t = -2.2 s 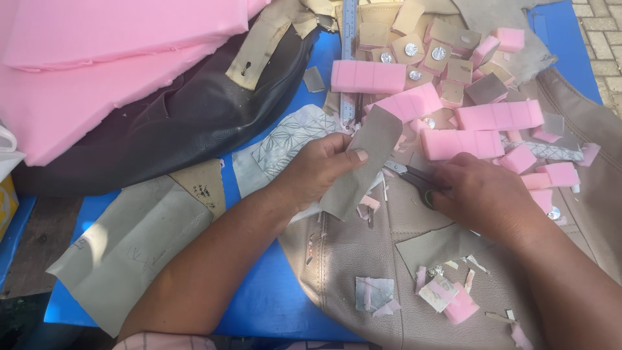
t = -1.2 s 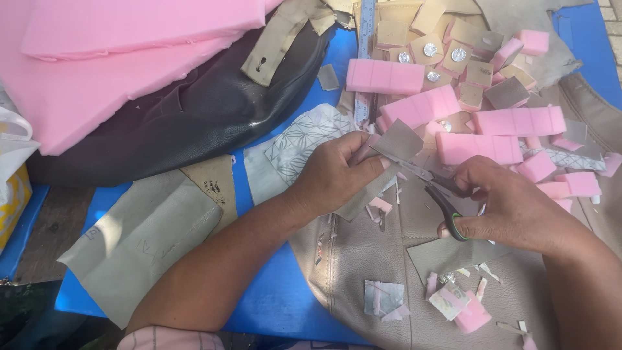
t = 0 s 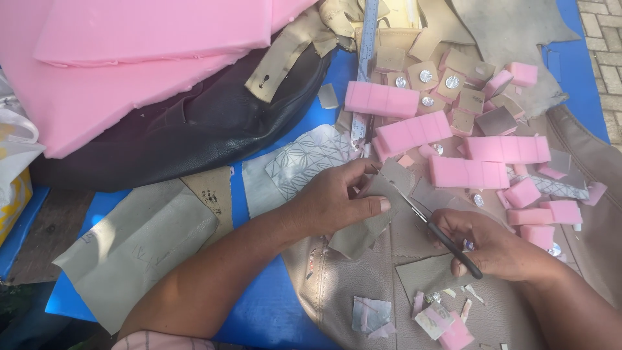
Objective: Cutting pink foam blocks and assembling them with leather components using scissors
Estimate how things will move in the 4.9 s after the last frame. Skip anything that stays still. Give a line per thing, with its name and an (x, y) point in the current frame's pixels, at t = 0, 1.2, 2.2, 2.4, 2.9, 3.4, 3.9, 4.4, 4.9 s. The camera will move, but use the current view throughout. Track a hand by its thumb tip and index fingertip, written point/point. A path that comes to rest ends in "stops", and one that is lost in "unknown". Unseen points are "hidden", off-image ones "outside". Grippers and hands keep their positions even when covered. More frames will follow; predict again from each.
black and green scissors: (430, 224) (434, 249) (433, 259) (432, 259) (432, 263) (430, 261) (425, 252) (456, 221) (437, 211)
pink foam block with leather backing: hidden (335, 257) (338, 258) (336, 255) (331, 266) (331, 269) (331, 270) (337, 282) (338, 280)
grey leather strip: (377, 209) (373, 231) (370, 250) (365, 250) (367, 263) (365, 265) (371, 266) (403, 247) (404, 240)
left hand: (384, 205)/(386, 173) (386, 227)/(412, 177) (395, 240)/(405, 227) (392, 239)/(402, 225) (401, 252)/(407, 241) (405, 252)/(415, 241) (408, 253)/(413, 244) (415, 239)/(424, 209) (389, 224)/(414, 204)
right hand: (454, 270)/(445, 250) (489, 291)/(442, 280) (498, 311)/(446, 297) (483, 308)/(452, 296) (491, 315)/(442, 296) (482, 309)/(448, 299) (459, 295)/(449, 294) (432, 242)/(442, 208) (435, 247)/(441, 217)

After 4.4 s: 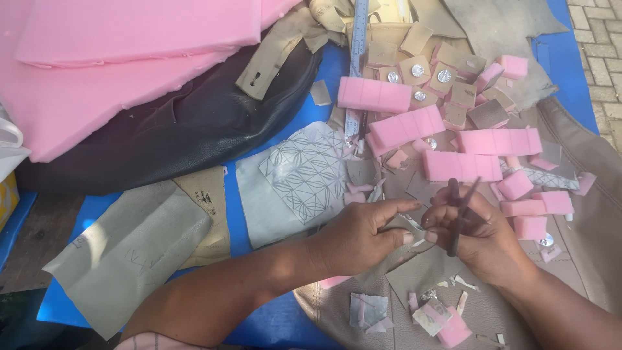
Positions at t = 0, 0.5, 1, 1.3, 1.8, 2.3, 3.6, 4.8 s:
black and green scissors: (451, 216) (432, 207) (440, 179) (413, 207) (406, 245) (402, 243) (369, 191) (363, 181)
pink foam block with leather backing: (334, 280) (336, 278) (367, 259) (380, 258) (391, 274) (388, 267) (366, 214) (399, 228)
grey leather strip: (398, 243) (399, 236) (424, 203) stops
small glue tube: (468, 228) (468, 228) (468, 228) (468, 228) (468, 228) (468, 228) (468, 228) (439, 257)
left hand: (411, 235)/(420, 205) (385, 221)/(409, 200) (379, 239)/(384, 213) (377, 277)/(368, 244) (382, 281)/(382, 263) (385, 277)/(377, 255) (361, 221)/(350, 209) (395, 226)/(396, 216)
right hand: (428, 238)/(437, 204) (431, 242)/(436, 213) (465, 209)/(445, 177) (440, 233)/(449, 201) (429, 269)/(425, 230) (420, 263)/(422, 234) (418, 259)/(415, 230) (449, 242)/(451, 233)

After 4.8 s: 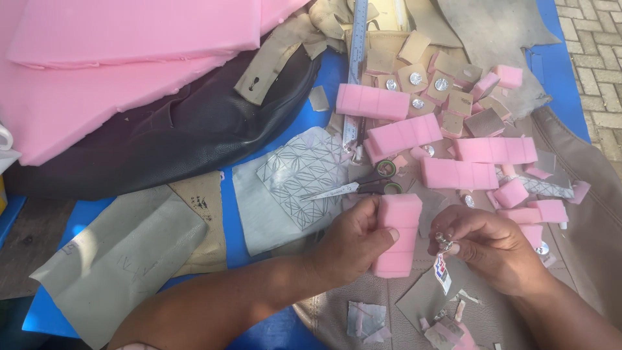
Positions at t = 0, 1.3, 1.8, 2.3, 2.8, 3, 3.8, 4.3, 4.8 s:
pink foam block with leather backing: (398, 235) (418, 247) (418, 243) (417, 240) (411, 224) (411, 229) (401, 224) (407, 239) (408, 250)
small glue tube: (442, 268) (448, 290) (444, 289) (455, 257) (458, 259) (461, 273) (449, 279) (454, 284) (459, 292)
left hand: (394, 233)/(395, 222) (422, 279)/(427, 217) (420, 275)/(423, 216) (417, 269)/(425, 216) (404, 257)/(415, 204) (407, 265)/(420, 230) (418, 266)/(410, 205) (420, 276)/(417, 232) (422, 279)/(415, 222)
right hand: (448, 250)/(451, 241) (449, 268)/(448, 265) (445, 265)/(442, 259) (455, 237)/(458, 222) (458, 238)/(460, 224) (459, 247)/(458, 215) (450, 259)/(449, 247) (460, 262)/(453, 256) (457, 267)/(453, 260)

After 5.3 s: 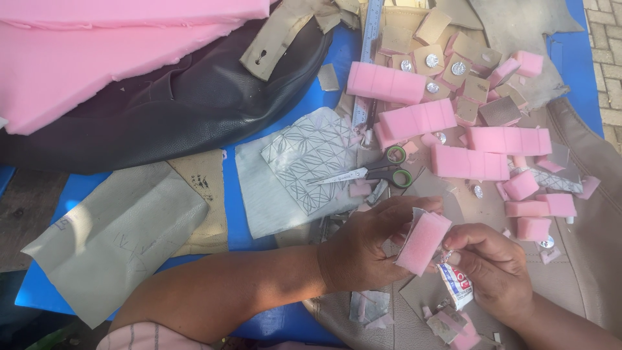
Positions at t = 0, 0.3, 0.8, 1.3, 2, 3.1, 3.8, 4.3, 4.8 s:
pink foam block with leather backing: (423, 242) (420, 229) (416, 222) (413, 199) (405, 207) (405, 207) (410, 209) (402, 235) (404, 177)
small glue tube: (456, 282) (467, 267) (456, 278) (463, 244) (449, 269) (435, 273) (454, 234) (451, 245) (413, 272)
left hand: (421, 262)/(429, 206) (429, 260)/(432, 227) (425, 253)/(428, 192) (399, 231)/(396, 209) (442, 267)/(439, 257) (430, 283)/(405, 288) (399, 214)/(382, 198) (382, 237)/(406, 187) (405, 204)/(400, 142)
right hand: (452, 258)/(449, 248) (459, 242)/(459, 229) (448, 251)/(450, 244) (468, 230)/(478, 211) (441, 284)/(450, 286) (433, 298)/(448, 292) (466, 223)/(483, 221) (466, 237)/(480, 231) (423, 260)/(424, 251)

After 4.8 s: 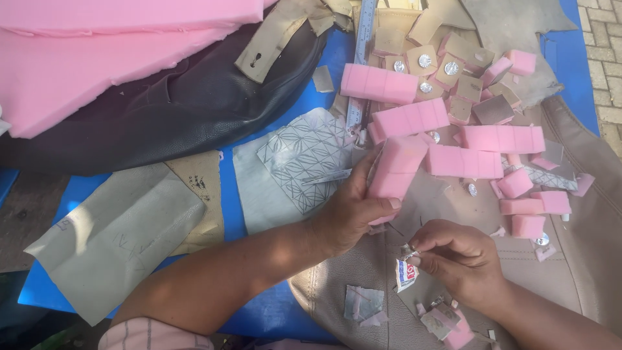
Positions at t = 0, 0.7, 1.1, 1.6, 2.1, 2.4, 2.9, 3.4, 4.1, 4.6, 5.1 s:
pink foam block with leather backing: (396, 177) (407, 189) (406, 187) (402, 184) (404, 187) (400, 187) (399, 188) (400, 190) (416, 192) (420, 188) (423, 189)
grey leather strip: (424, 202) (424, 202) (424, 202) (424, 202) (424, 202) (424, 202) (424, 202) (432, 214) (436, 227) (442, 219) (453, 223)
small glue tube: (406, 270) (415, 266) (408, 261) (398, 265) (396, 264) (419, 242) (481, 223) hidden hidden hidden hidden
left hand: (397, 204)/(392, 143) (402, 218)/(415, 166) (400, 217)/(412, 169) (398, 211)/(402, 158) (404, 216)/(410, 166) (398, 209)/(403, 157) (386, 195)/(386, 181) (392, 197)/(388, 181) (405, 211)/(415, 173) (414, 214)/(423, 180) (415, 216)/(425, 184)
right hand: (416, 259)/(417, 250) (418, 248)/(419, 235) (413, 245)/(419, 234) (406, 252)/(410, 243) (403, 251)/(408, 240) (420, 223)/(424, 218) (478, 204)/(471, 196) (428, 212)/(431, 188) (449, 216)/(458, 199) (442, 204)/(457, 197) (438, 202)/(457, 196)

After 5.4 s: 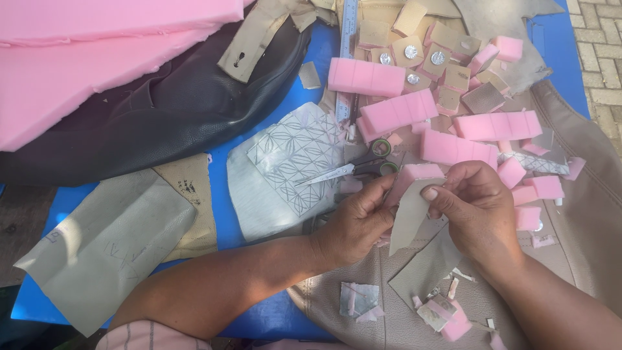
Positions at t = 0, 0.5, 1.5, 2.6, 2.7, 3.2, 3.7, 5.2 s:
pink foam block with leather backing: (410, 181) (411, 201) (379, 185) (379, 193) (387, 197) (411, 196) (406, 183) (463, 128)
grey leather strip: (411, 214) (410, 230) (362, 196) (364, 212) (378, 218) (433, 214) hidden hidden
left hand: (402, 208)/(414, 177) (409, 232)/(416, 196) (383, 178)/(389, 167) (374, 170)/(395, 178) (381, 176)/(399, 188) (392, 217)/(410, 191) (379, 169)/(381, 154) (395, 149)/(410, 73)
right hand: (426, 193)/(449, 187) (426, 197)/(422, 169) (382, 234)/(382, 220) (387, 263)/(392, 175) (423, 227)/(424, 151) (441, 193)/(429, 172) (443, 210)/(440, 198) (495, 143)/(497, 130)

